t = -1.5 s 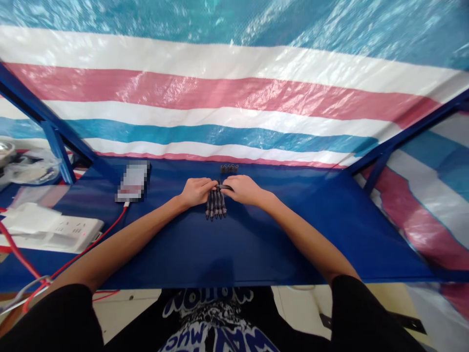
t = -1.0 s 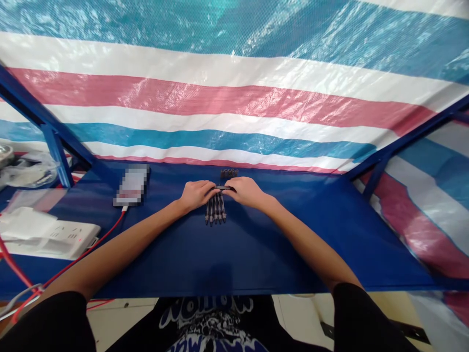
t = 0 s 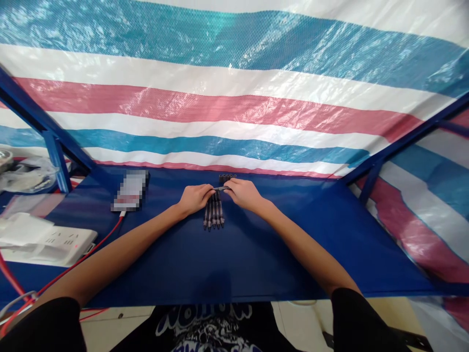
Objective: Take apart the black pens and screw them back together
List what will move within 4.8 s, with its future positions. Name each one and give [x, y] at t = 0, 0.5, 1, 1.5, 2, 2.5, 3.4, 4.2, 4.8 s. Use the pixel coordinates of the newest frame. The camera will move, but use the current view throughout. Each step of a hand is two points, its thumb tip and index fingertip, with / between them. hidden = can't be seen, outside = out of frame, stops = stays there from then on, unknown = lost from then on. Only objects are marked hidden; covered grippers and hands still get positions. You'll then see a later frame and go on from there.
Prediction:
black pen: [215, 189] [214, 190] [215, 193] [214, 193] [213, 188] [214, 194] [213, 200] [211, 193] [212, 190]
left hand: [214, 191]/[212, 192] [212, 189]/[212, 190] [213, 193]/[209, 196] [212, 192]/[205, 195] [208, 188]/[203, 194] [212, 195]/[204, 197] [208, 196]/[201, 201] [208, 192]/[202, 195] [206, 189]/[201, 193]
right hand: [225, 190]/[225, 189] [223, 191]/[224, 197] [220, 189]/[227, 202] [219, 188]/[226, 202] [217, 193]/[219, 193] [216, 200]/[227, 207] [210, 206]/[223, 213] [212, 198]/[216, 200] [217, 190]/[219, 203]

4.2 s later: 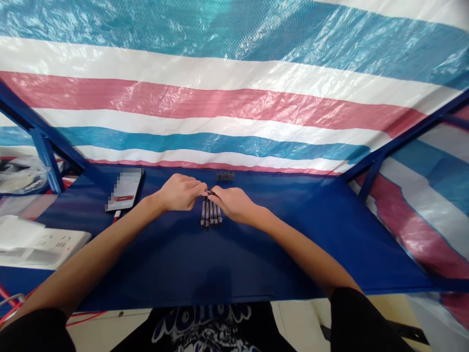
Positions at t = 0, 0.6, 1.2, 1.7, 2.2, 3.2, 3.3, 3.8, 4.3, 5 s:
black pen: [207, 192] [208, 189] [205, 194] [205, 195] [205, 196] [196, 167] [202, 169] [207, 178] stops
small translucent pen tip cap: hidden [213, 191] hidden hidden [213, 198] [232, 184] [232, 184] [225, 182] [238, 172] [237, 175]
left hand: [204, 191]/[199, 194] [202, 188]/[197, 192] [204, 193]/[195, 194] [204, 194]/[195, 195] [204, 197]/[195, 197] [186, 170]/[187, 174] [191, 170]/[193, 178] [200, 182]/[200, 191] stops
right hand: [208, 197]/[213, 199] [213, 188]/[215, 203] [211, 195]/[215, 207] [208, 199]/[214, 201] [213, 197]/[226, 207] [231, 183]/[240, 189] [232, 182]/[235, 187] [225, 182]/[222, 182] [240, 172]/[237, 171] [237, 174]/[236, 169]

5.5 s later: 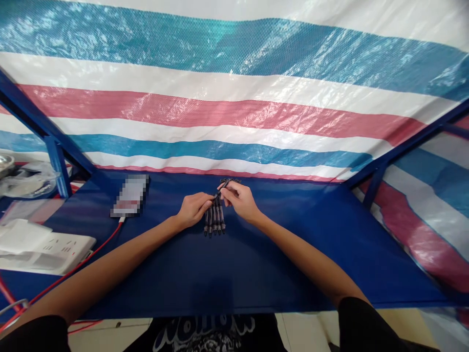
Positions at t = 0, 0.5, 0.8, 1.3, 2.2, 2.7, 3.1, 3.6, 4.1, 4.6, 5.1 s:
black pen: [218, 194] [229, 210] [226, 210] stops
black pen: [207, 219] [207, 219] [207, 219] [207, 219] [207, 219] [200, 218] [209, 193] [216, 198] [219, 194] [214, 192] [206, 184]
left hand: [210, 200]/[211, 204] [207, 195]/[207, 195] [210, 199]/[212, 197] [212, 199]/[213, 198] [212, 198]/[213, 196] [205, 204]/[211, 193] [214, 194]/[218, 183] [218, 200]/[221, 190] [215, 196]/[213, 193] [209, 194]/[214, 192] [203, 188]/[206, 185]
right hand: [222, 188]/[220, 189] [227, 195]/[226, 196] [226, 198]/[223, 195] [225, 200]/[221, 195] [225, 200]/[219, 194] [225, 199]/[219, 195] [226, 195]/[222, 191] [225, 197]/[222, 199] [235, 188]/[236, 196] [232, 187]/[229, 196] [219, 181]/[219, 180]

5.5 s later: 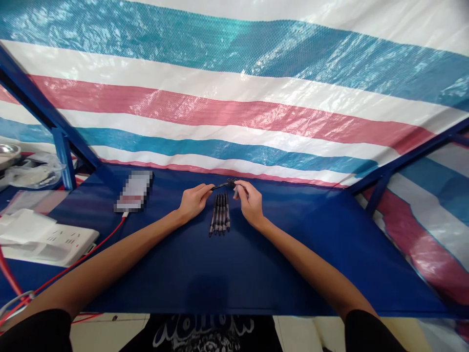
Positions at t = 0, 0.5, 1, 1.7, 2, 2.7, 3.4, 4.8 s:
black pen: [217, 187] [219, 191] [220, 192] [220, 193] [220, 193] [218, 195] stops
small translucent pen tip cap: [234, 186] [236, 189] [235, 190] [233, 193] [232, 192] [229, 195] stops
left hand: [211, 190]/[215, 186] [214, 194]/[217, 190] [214, 195]/[218, 191] [215, 197]/[220, 194] [215, 197]/[219, 193] [214, 198]/[219, 195] stops
right hand: [239, 185]/[234, 182] [236, 193]/[237, 188] [240, 191]/[236, 187] [238, 193]/[235, 190] [239, 192]/[237, 190] [236, 195]/[231, 192] [233, 198]/[228, 197] [234, 198]/[229, 197]

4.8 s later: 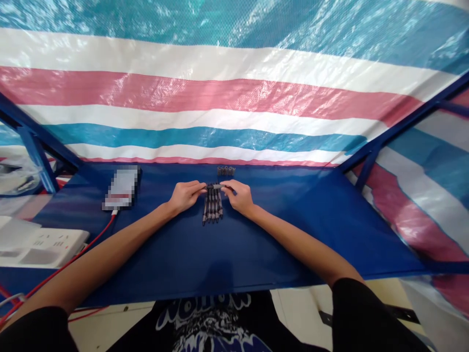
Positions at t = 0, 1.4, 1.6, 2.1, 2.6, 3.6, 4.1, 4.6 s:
left hand: [205, 189]/[207, 187] [208, 192]/[210, 194] [209, 193]/[211, 195] [210, 194]/[211, 197] [210, 194]/[210, 199] [211, 191]/[208, 192] [212, 193]/[213, 190] [210, 190]/[212, 187]
right hand: [224, 186]/[219, 186] [223, 192]/[218, 192] [223, 193]/[218, 193] [222, 195]/[218, 195] [221, 195]/[218, 196] [218, 189]/[216, 188] [218, 189]/[218, 192] [220, 187]/[218, 185]

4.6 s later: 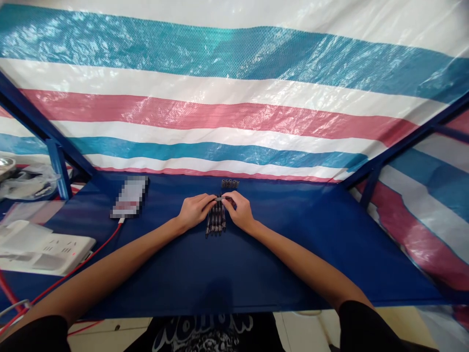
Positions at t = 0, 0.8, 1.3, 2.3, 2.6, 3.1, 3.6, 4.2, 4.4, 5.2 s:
black pen: [215, 199] [199, 217] stops
black pen: [210, 218] [210, 218] [210, 218] [205, 217] [205, 209] [211, 198] [204, 191] [207, 196] stops
small translucent pen tip cap: [220, 198] [195, 231] stops
small translucent pen tip cap: [224, 183] [224, 183] [224, 183] [224, 183] [224, 183] [224, 183] [224, 184] [227, 193] [227, 195] hidden
left hand: [214, 202]/[216, 199] [203, 204]/[196, 208] [210, 204]/[205, 208] [210, 209]/[204, 214] [211, 208]/[205, 210] [213, 199]/[212, 198] [204, 192]/[206, 192] [207, 196]/[210, 196] stops
right hand: [224, 199]/[222, 198] [227, 197]/[222, 198] [226, 197]/[221, 199] [225, 198]/[220, 198] [220, 201]/[216, 198] [225, 196]/[223, 197] [221, 182]/[221, 181] [229, 196]/[230, 191] [232, 194]/[228, 192] [251, 180]/[247, 180]

